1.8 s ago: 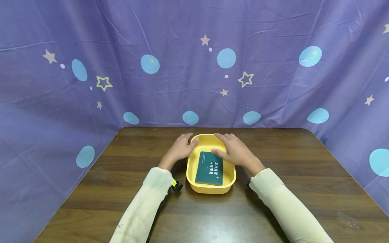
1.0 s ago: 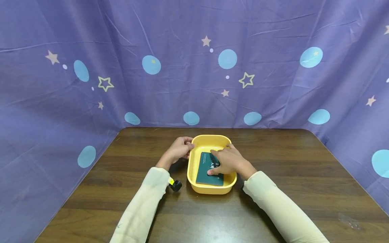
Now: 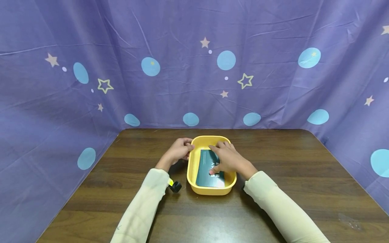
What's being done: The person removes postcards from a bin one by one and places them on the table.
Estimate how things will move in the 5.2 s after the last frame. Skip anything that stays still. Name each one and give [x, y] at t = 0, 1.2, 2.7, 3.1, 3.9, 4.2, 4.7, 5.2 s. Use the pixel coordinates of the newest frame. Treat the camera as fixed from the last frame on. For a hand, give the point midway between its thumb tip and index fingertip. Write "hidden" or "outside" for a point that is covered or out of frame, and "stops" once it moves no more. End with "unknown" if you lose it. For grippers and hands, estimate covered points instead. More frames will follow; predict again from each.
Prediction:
green postcard with two short lines of bold white text: [211, 168] [222, 141] [252, 156] [250, 159] [251, 164] stops
right hand: [204, 159] [225, 125] [247, 144] [248, 149] [244, 156] [244, 155] [235, 133] [213, 140]

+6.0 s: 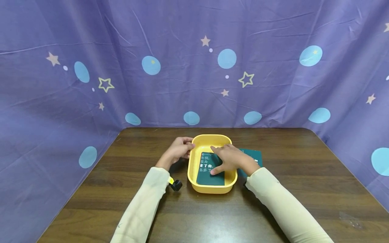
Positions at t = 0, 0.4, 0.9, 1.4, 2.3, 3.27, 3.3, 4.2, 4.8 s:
green postcard with large gray and white text: [211, 169] [211, 169] [211, 168] [211, 161] [216, 147] [252, 129] [252, 129] [255, 153] [253, 161]
right hand: [206, 159] [207, 164] [206, 161] [205, 151] [214, 131] [255, 114] [256, 114] [252, 138] [247, 150]

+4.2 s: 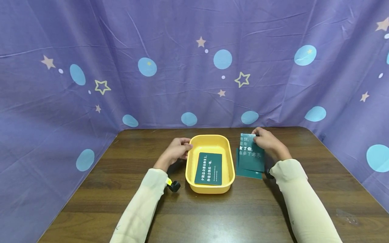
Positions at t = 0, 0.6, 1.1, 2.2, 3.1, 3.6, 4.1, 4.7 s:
green postcard with large gray and white text: [252, 153] [250, 160] [250, 161] stops
right hand: [249, 137] [245, 150] [244, 152] [242, 149] [209, 143] [204, 157] [205, 163] [204, 159]

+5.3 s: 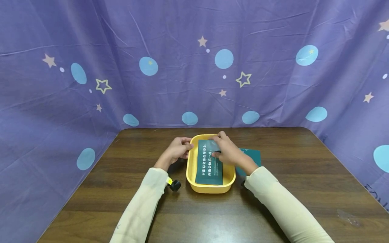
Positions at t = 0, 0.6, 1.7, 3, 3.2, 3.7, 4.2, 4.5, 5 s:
green postcard with two long lines of white text: [210, 159] [213, 150] [246, 136] [250, 157] [250, 159] [250, 161] stops
right hand: [205, 147] [213, 134] [250, 119] [246, 147] [246, 149] [243, 152] stops

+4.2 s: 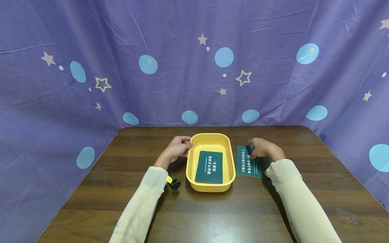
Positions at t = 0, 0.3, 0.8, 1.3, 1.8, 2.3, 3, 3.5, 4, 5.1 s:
green postcard with bold white text and small caption: [210, 167] [210, 167] [210, 167] [210, 167] [210, 167] [209, 167] [210, 166] [211, 162] [212, 158] [225, 137]
right hand: [243, 152] [244, 152] [242, 150] [226, 134] [209, 145] [204, 156] [204, 159] [204, 153] [206, 142] [227, 121]

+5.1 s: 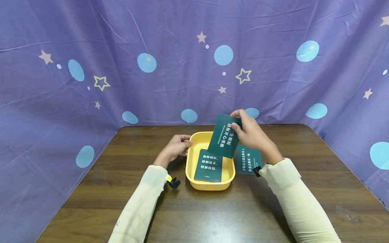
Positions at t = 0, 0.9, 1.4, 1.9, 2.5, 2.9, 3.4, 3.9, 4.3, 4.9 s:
green postcard with bold white text and small caption: [225, 136] [251, 127] [253, 138] [252, 151] [250, 157] [250, 159] stops
right hand: [227, 120] [257, 112] [255, 122] [247, 136] [243, 146] [242, 148] [241, 150] [241, 150] [237, 139] [219, 134]

